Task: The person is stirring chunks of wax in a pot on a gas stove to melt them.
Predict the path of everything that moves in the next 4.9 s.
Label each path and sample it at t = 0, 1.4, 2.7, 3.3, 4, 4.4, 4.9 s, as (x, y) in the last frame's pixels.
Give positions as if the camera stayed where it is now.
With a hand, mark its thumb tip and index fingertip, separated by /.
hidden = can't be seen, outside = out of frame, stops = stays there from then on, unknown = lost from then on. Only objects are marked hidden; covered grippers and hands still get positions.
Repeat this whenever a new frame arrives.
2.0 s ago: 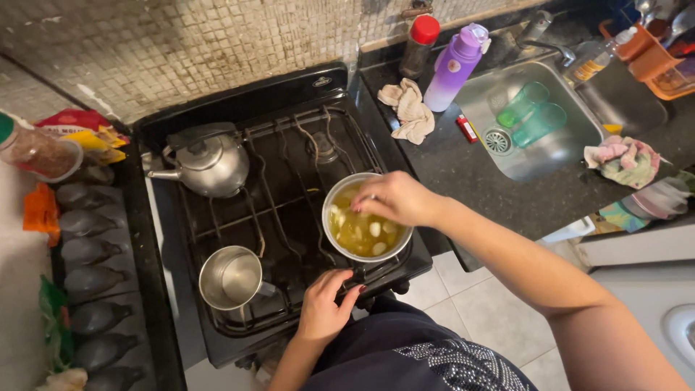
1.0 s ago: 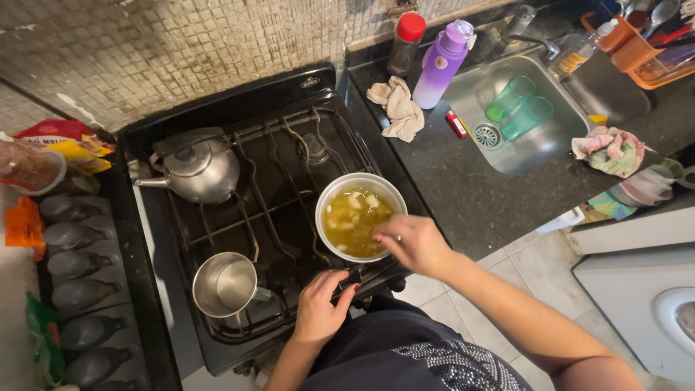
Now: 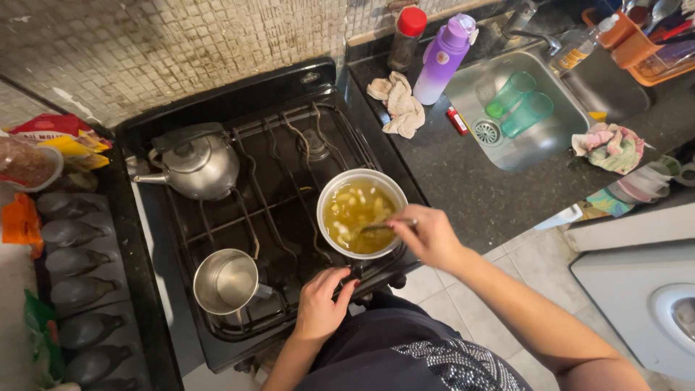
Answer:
metal spoon: (384, 226) (383, 227) (387, 243) (395, 232) (398, 215) (382, 214) (369, 235)
right hand: (393, 228)/(393, 225) (392, 231)/(390, 229) (388, 245)/(386, 241) (396, 234)/(396, 230) (398, 219)/(401, 216) (376, 218)/(374, 212) (378, 239)/(376, 233)

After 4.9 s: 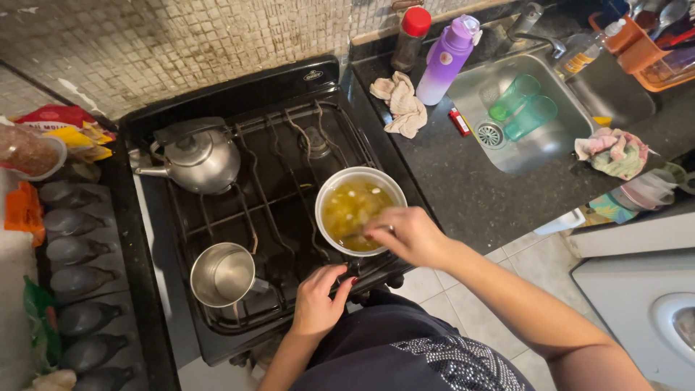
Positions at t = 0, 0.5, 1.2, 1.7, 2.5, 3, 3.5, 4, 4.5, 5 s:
metal spoon: (364, 232) (351, 173) (354, 172) (345, 191) (348, 176) (349, 190) (355, 203) (365, 215) (348, 215) (405, 216)
right hand: (373, 237)/(370, 231) (366, 172)/(361, 169) (342, 174)/(343, 170) (340, 193)/(340, 189) (337, 180)/(340, 174) (342, 192)/(341, 187) (353, 210)/(349, 203) (362, 228)/(359, 222) (347, 228)/(345, 223) (406, 216)/(405, 215)

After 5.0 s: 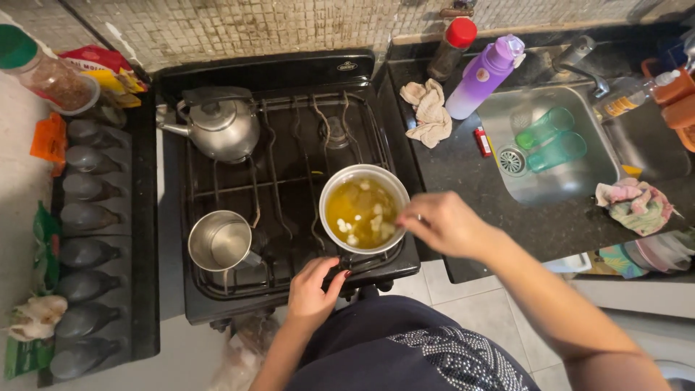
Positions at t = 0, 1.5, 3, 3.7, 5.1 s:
metal spoon: (402, 222) (388, 189) (405, 182) (367, 165) (381, 207)
right hand: (403, 222)/(402, 221) (389, 194)/(391, 190) (409, 183)/(403, 177) (381, 162)/(376, 158) (393, 206)/(387, 202)

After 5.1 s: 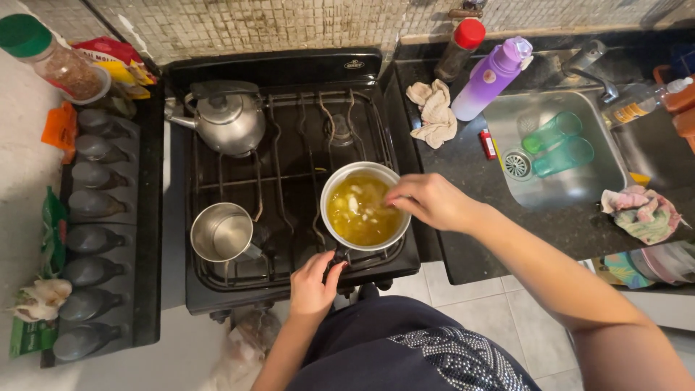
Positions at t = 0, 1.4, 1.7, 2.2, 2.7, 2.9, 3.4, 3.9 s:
metal spoon: (382, 205) (378, 232) (379, 197) (389, 232) (397, 205) (395, 230) (394, 194) (369, 232)
right hand: (394, 205)/(389, 201) (385, 237)/(382, 230) (383, 200)/(378, 195) (401, 231)/(398, 227) (399, 208)/(397, 204) (402, 233)/(400, 229) (398, 196)/(397, 191) (383, 230)/(379, 224)

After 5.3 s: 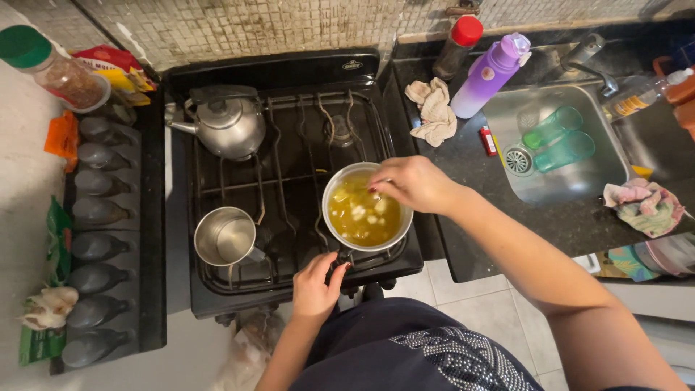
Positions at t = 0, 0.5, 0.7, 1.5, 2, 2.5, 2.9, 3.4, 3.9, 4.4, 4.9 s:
metal spoon: (376, 192) (390, 226) (369, 223) (371, 207) (363, 194) (355, 210) (375, 225) (359, 198) (367, 210) (378, 225) (375, 199)
left hand: (346, 264)/(335, 253) (343, 259)/(328, 252) (370, 239)/(363, 210) (368, 215)/(373, 204) (350, 197)/(353, 190) (349, 204)/(353, 198) (371, 228)/(376, 221) (351, 200)/(354, 193) (356, 209)/(360, 201) (369, 230)/(374, 223) (363, 204)/(367, 196)
right hand: (375, 189)/(373, 184) (385, 228)/(390, 225) (357, 232)/(373, 224) (500, 232)/(526, 228) stops

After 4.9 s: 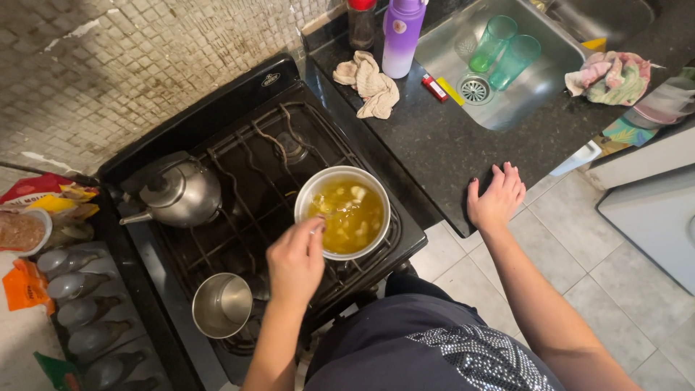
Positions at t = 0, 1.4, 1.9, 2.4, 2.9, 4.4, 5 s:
metal spoon: (328, 217) (328, 215) (315, 227) (334, 243) (311, 218) (334, 226) (337, 225)
left hand: (318, 227)/(319, 218) (325, 223)/(327, 213) (308, 229)/(309, 221) (329, 241)/(331, 233) (304, 220)/(306, 213) (334, 230)/(337, 221) (332, 234)/(334, 226)
right hand: (475, 181)/(496, 166) (475, 181)/(496, 167) (475, 182)/(495, 167) (473, 182)/(494, 168) (473, 183)/(494, 168) (475, 183)/(496, 168) (492, 193)/(516, 179)

